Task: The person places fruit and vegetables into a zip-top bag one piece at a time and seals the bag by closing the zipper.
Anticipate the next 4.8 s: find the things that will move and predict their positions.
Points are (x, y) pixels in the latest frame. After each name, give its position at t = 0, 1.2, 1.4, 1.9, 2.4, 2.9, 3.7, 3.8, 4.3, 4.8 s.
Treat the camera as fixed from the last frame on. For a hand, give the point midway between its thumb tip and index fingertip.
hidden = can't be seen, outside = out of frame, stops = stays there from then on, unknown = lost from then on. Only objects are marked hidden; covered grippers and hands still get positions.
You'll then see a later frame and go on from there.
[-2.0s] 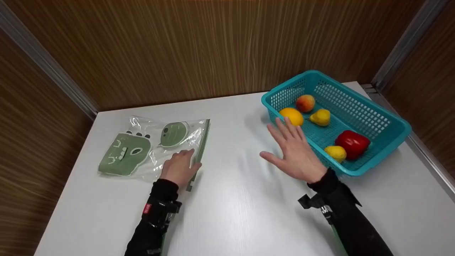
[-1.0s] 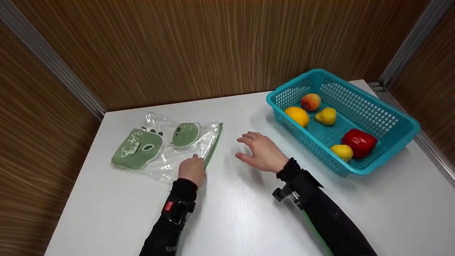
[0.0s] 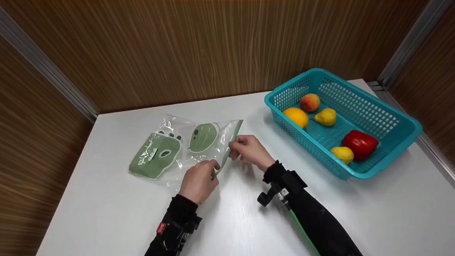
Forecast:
left hand: (220, 170) (224, 166) (223, 165) (216, 157) (189, 143) (191, 144) (199, 147) stops
right hand: (234, 144) (231, 143) (230, 144) (234, 144) (236, 146) (236, 148) (235, 144) (237, 142) (253, 137) (278, 137)

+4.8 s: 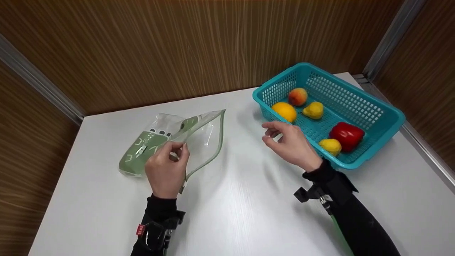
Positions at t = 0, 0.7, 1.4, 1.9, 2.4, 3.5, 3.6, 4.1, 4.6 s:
yellow lemon: (330, 147) (330, 147) (330, 147) (328, 146) (326, 147) (328, 132) (329, 130) (311, 129) (273, 137)
right hand: (266, 131) (304, 137) (330, 136) (327, 143) (324, 147) (328, 136) (327, 133) (309, 132) (272, 138)

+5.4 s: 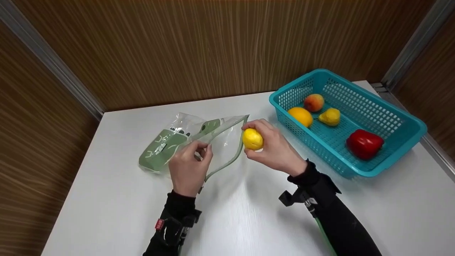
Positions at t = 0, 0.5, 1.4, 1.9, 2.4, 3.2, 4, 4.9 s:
clear zip-top bag with green print: (195, 142) (199, 143) (204, 145) (205, 145) (204, 145) (201, 145) stops
yellow lemon: (252, 139) (244, 146) (234, 150) (231, 149) (192, 151) stops
left hand: (212, 145) (218, 148) (222, 150) (221, 150) (220, 149) (210, 145) stops
right hand: (248, 138) (239, 145) (233, 148) (234, 147) (232, 152) (256, 148) (297, 144) (354, 122)

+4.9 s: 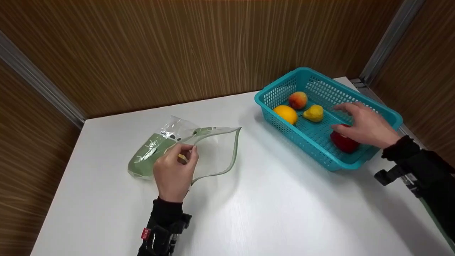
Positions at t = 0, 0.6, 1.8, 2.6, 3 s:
red bell pepper: (346, 139) (346, 138) (342, 138) (341, 119) (324, 121)
right hand: (336, 117) (340, 128) (340, 140) (341, 122) (322, 124)

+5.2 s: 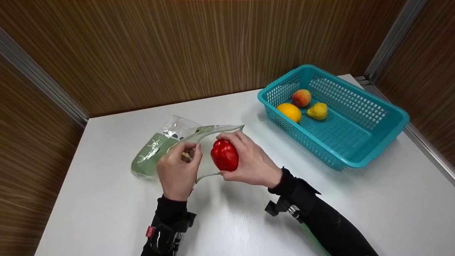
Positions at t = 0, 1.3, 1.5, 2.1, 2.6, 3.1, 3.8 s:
clear zip-top bag with green print: (189, 146) (199, 153) (199, 153) (199, 154) (191, 154) stops
red bell pepper: (225, 155) (222, 161) (222, 162) (218, 164) (205, 163) stops
left hand: (201, 145) (218, 152) (218, 153) (209, 149) (191, 142) (193, 143) (196, 143)
right hand: (223, 155) (223, 157) (222, 159) (218, 160) (221, 163) (243, 144) (256, 141)

